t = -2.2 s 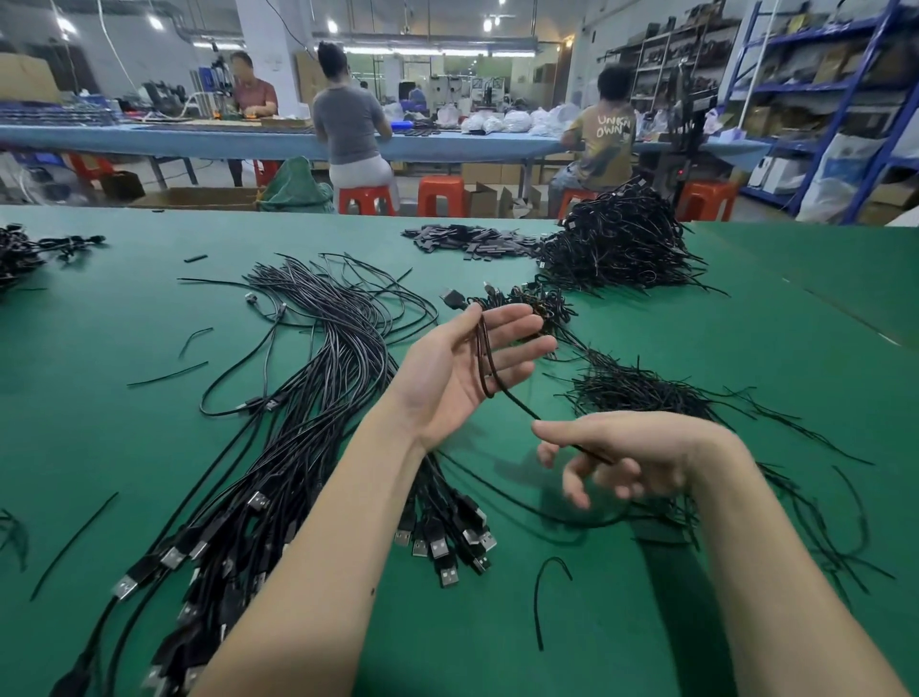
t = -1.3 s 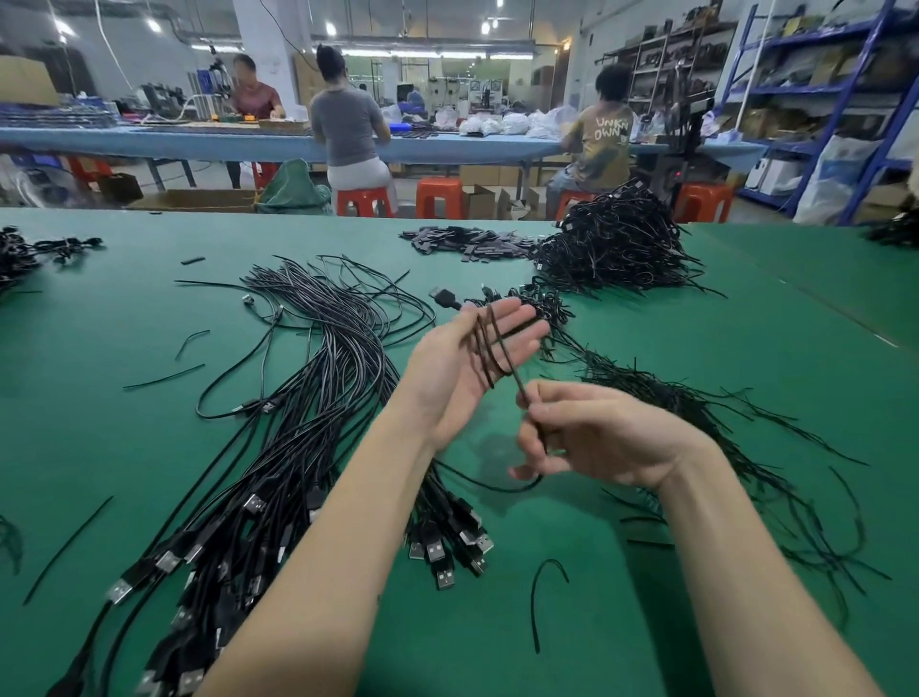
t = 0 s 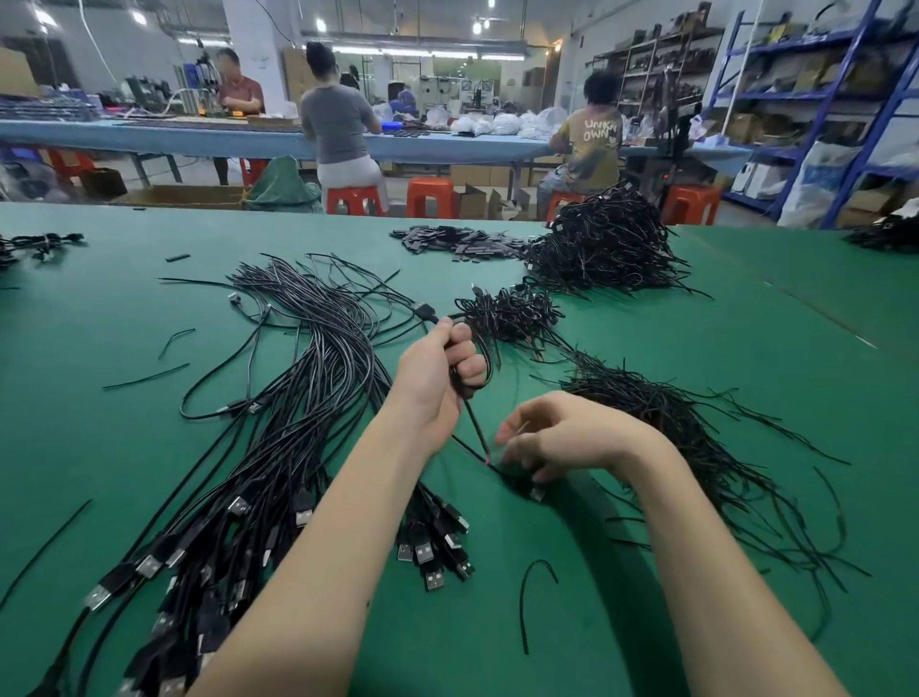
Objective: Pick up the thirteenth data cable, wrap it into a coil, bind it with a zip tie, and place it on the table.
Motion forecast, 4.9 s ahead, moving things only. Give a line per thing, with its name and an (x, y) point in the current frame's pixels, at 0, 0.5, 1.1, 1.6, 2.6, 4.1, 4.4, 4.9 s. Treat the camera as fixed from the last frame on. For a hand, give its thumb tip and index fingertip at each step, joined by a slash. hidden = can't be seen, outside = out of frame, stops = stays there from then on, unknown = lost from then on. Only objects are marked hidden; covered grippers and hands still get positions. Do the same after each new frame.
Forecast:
black USB data cable: (459, 377) (496, 391) (501, 348) (522, 356) (491, 370) (502, 389) (516, 381) (496, 375)
black twist tie: hidden hidden hidden hidden (566, 356) (499, 386) (510, 382) (509, 382)
left hand: (447, 319)/(456, 337) (488, 340)/(494, 362) (496, 352)/(495, 359) (510, 395)/(521, 382) (474, 386)/(479, 387) (490, 382)/(491, 393) (502, 377)/(498, 397) (488, 367)/(487, 379)
right hand: (514, 449)/(501, 448) (507, 362)/(502, 370) (504, 356)/(511, 353) (513, 344)/(517, 342) (579, 347)/(570, 353) (515, 387)/(490, 375) (517, 393)/(503, 376) (516, 394)/(519, 379)

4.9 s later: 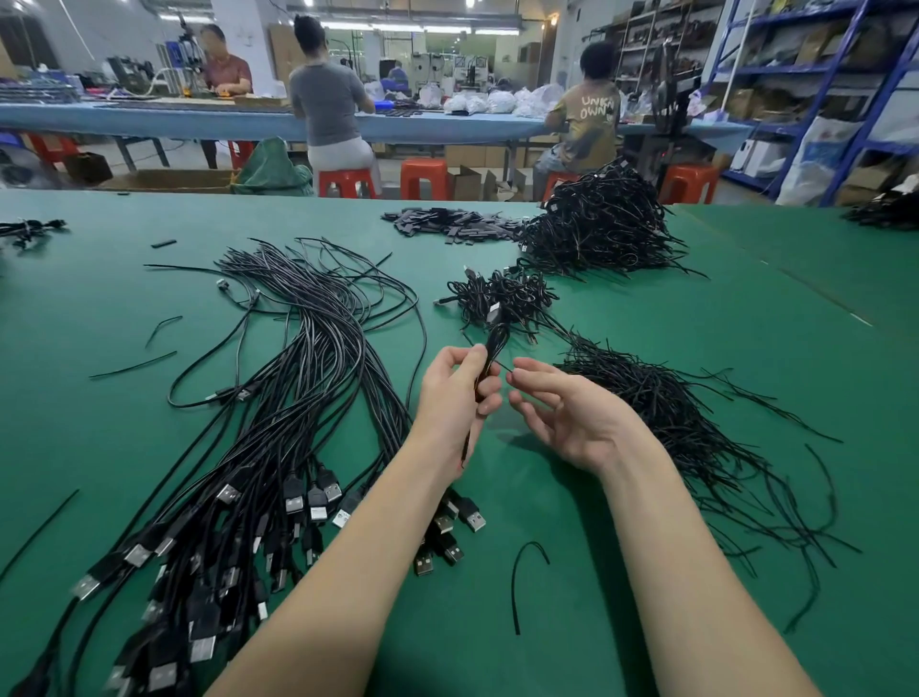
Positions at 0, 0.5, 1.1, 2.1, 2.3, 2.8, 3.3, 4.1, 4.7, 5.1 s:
black USB data cable: (488, 359) (557, 424) (486, 369) (484, 359) (501, 344) (490, 348) (492, 351) (474, 350) stops
black twist tie: (501, 366) (546, 398) (511, 348) (500, 328) (514, 336) (507, 334) (507, 336) (494, 336) stops
left hand: (480, 351)/(479, 363) (542, 415)/(530, 420) (508, 363)/(505, 358) (498, 328)/(490, 319) (512, 338)/(499, 314) (504, 338)/(495, 329) (507, 333)/(501, 324) (487, 326)/(490, 322) stops
right hand: (508, 378)/(511, 363) (546, 410)/(533, 382) (516, 356)/(514, 348) (508, 333)/(507, 328) (516, 345)/(519, 328) (517, 353)/(511, 325) (501, 339)/(508, 348) (504, 342)/(507, 315) (505, 349)/(509, 351) (499, 343)/(499, 337)

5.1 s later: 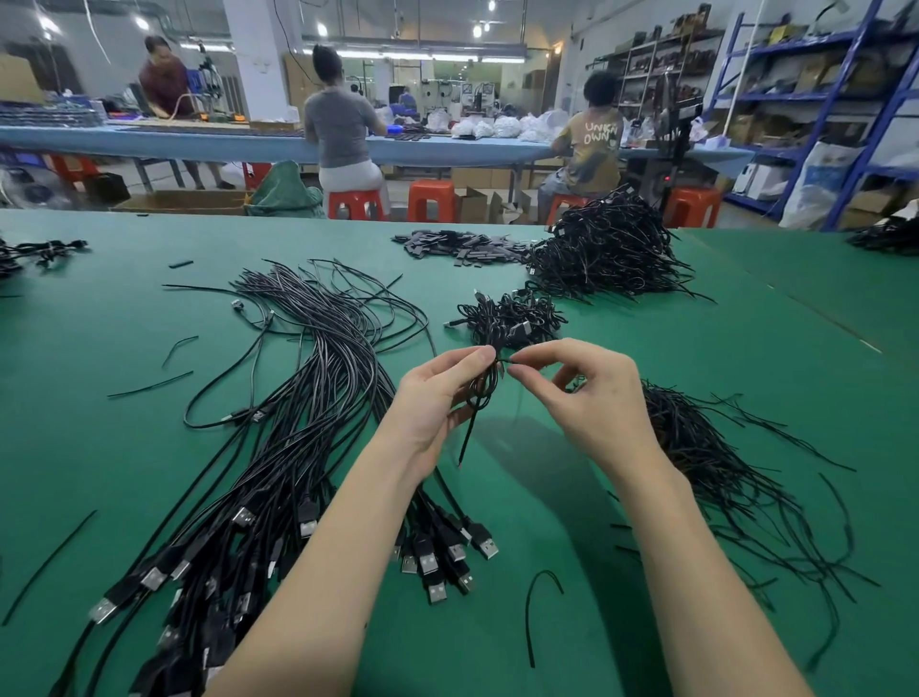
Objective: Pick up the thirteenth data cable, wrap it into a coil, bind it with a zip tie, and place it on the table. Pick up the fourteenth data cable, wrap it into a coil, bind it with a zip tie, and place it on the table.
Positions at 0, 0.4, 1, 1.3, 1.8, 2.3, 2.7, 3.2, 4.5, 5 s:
black USB data cable: (485, 378) (493, 366) (475, 326) (489, 318) (496, 315) hidden hidden hidden hidden hidden
black USB data cable: hidden hidden hidden hidden (438, 476) (447, 491) (482, 425) (531, 395) (496, 371) (506, 393)
left hand: (501, 353)/(503, 352) (502, 340)/(501, 331) (470, 340)/(471, 333) (481, 332)/(479, 327) (501, 355)/(507, 361) (480, 362)/(498, 406) (495, 364)/(508, 419) (516, 322)/(529, 348) (468, 307)/(520, 308) (522, 341)/(552, 388)
right hand: (512, 368)/(512, 362) (513, 350)/(507, 360) (510, 380)/(494, 402) (497, 385)/(485, 409) (497, 388)/(488, 413) (443, 478)/(473, 468) (509, 416)/(504, 426) (556, 331)/(478, 377) (521, 425)/(517, 414) (553, 342)/(558, 349)

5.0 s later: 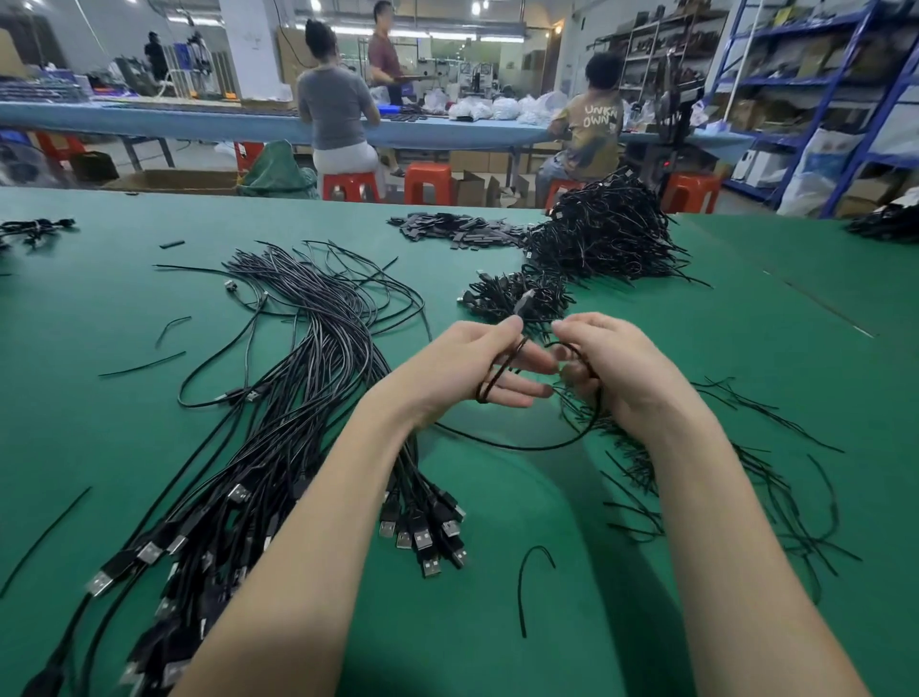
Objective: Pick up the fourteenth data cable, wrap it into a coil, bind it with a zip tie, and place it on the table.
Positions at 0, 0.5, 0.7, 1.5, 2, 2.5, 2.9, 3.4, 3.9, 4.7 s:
black USB data cable: (503, 374) (466, 330) (464, 342) (482, 339) (505, 357) (506, 340) (524, 334) (542, 358) (508, 371) (504, 372)
black twist tie: hidden hidden hidden hidden hidden hidden hidden hidden (560, 388) (550, 342)
left hand: (520, 321)/(549, 369) (450, 277)/(508, 285) (471, 289)/(518, 311) (461, 294)/(495, 311) (486, 312)/(496, 334) (499, 338)/(502, 348) (511, 358)/(517, 361) (532, 354)/(527, 358) (496, 381)/(498, 382) (493, 384)/(493, 386)
right hand: (550, 323)/(555, 330) (501, 428)/(497, 414) (513, 404)/(530, 395) (502, 400)/(485, 398) (520, 338)/(519, 330) (504, 346)/(505, 342) (517, 326)/(526, 333) (538, 339)/(539, 347) (565, 386)/(570, 391) (551, 350)/(544, 335)

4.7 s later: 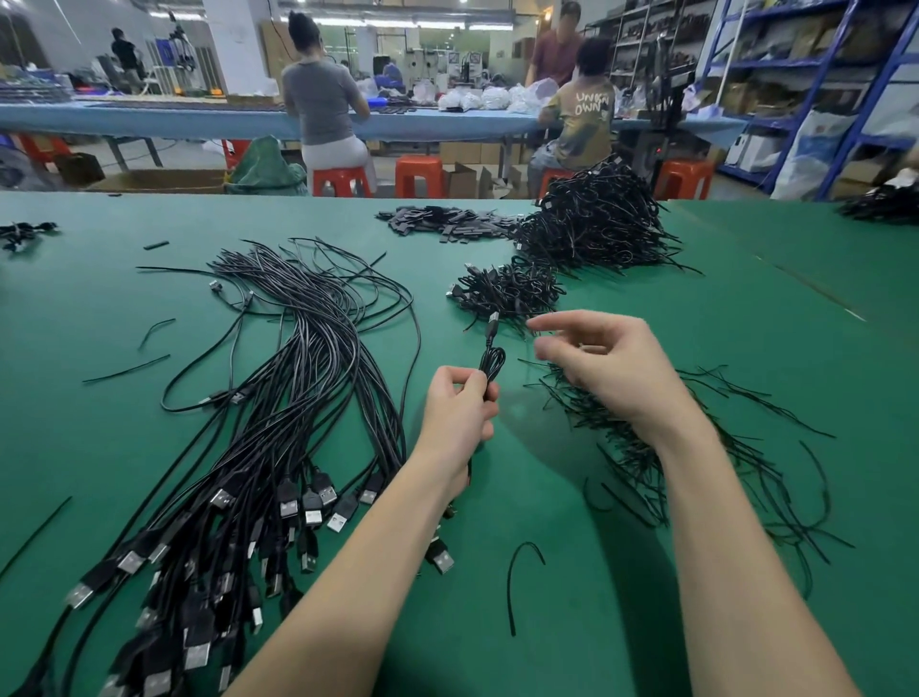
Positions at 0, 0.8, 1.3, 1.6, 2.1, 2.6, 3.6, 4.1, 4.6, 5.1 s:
black USB data cable: (490, 366) (491, 373) (533, 404) (564, 414) (494, 387) (475, 375) (459, 355) (450, 366) stops
black twist tie: (534, 335) (505, 384) (541, 389) (541, 397) (511, 364) (489, 348) (473, 340) (464, 350) (467, 352) (471, 357)
left hand: (480, 379)/(479, 381) (477, 371)/(485, 381) (532, 389)/(526, 399) (540, 414)/(530, 413) (513, 384)/(514, 375) (487, 349)/(481, 347) (473, 342)/(462, 334) (461, 349)/(454, 348) (465, 349)/(458, 348) (467, 353)/(461, 347)
right hand: (535, 343)/(528, 328) (514, 397)/(505, 387) (543, 385)/(541, 355) (541, 385)/(537, 355) (512, 363)/(523, 369) (490, 346)/(496, 354) (485, 336)/(479, 347) (467, 364)/(469, 343) (470, 360)/(475, 350) (471, 368)/(475, 370)

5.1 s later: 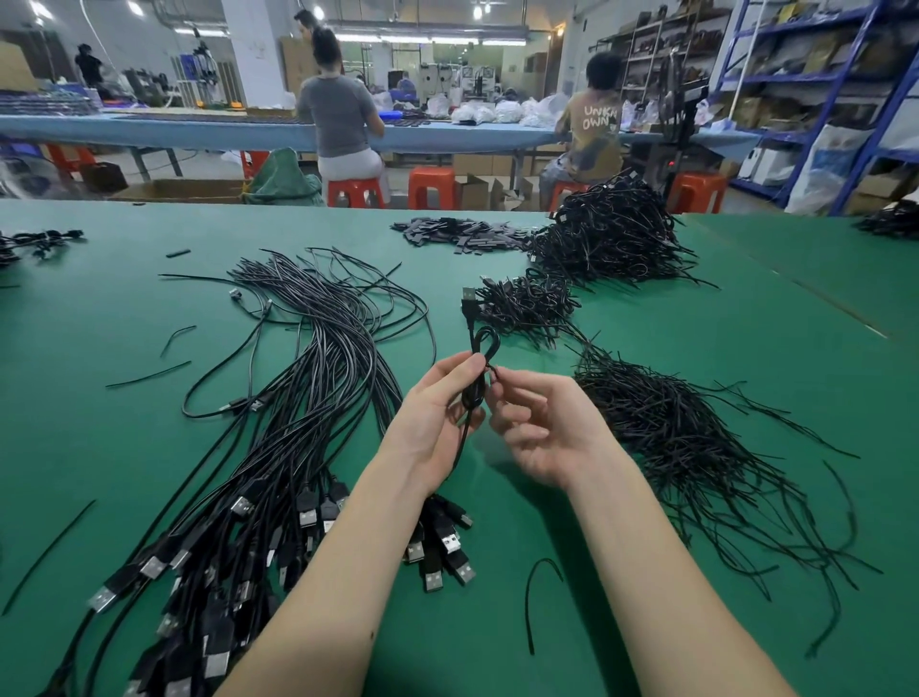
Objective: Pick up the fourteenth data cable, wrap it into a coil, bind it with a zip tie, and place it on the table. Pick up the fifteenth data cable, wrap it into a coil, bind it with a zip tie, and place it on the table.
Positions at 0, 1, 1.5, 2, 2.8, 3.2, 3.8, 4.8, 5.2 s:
black USB data cable: (475, 379) (471, 379) (473, 374) (495, 305) (486, 309) (495, 313) (495, 313) hidden hidden
black USB data cable: hidden hidden hidden hidden hidden hidden (434, 503) (504, 388) (539, 416)
left hand: (487, 366)/(480, 360) (481, 367)/(477, 366) (480, 357)/(467, 366) (486, 301)/(484, 299) (493, 320)/(484, 299) (494, 318)/(502, 328) (448, 357)/(465, 376) (462, 288)/(461, 316) (435, 299)/(415, 316)
right hand: (490, 381)/(494, 383) (492, 378)/(490, 376) (507, 369)/(496, 384) (502, 378)/(489, 393) (488, 388)/(480, 401) (489, 392)/(480, 408) (427, 502)/(444, 494) (517, 325)/(463, 416) (537, 417)/(503, 422)

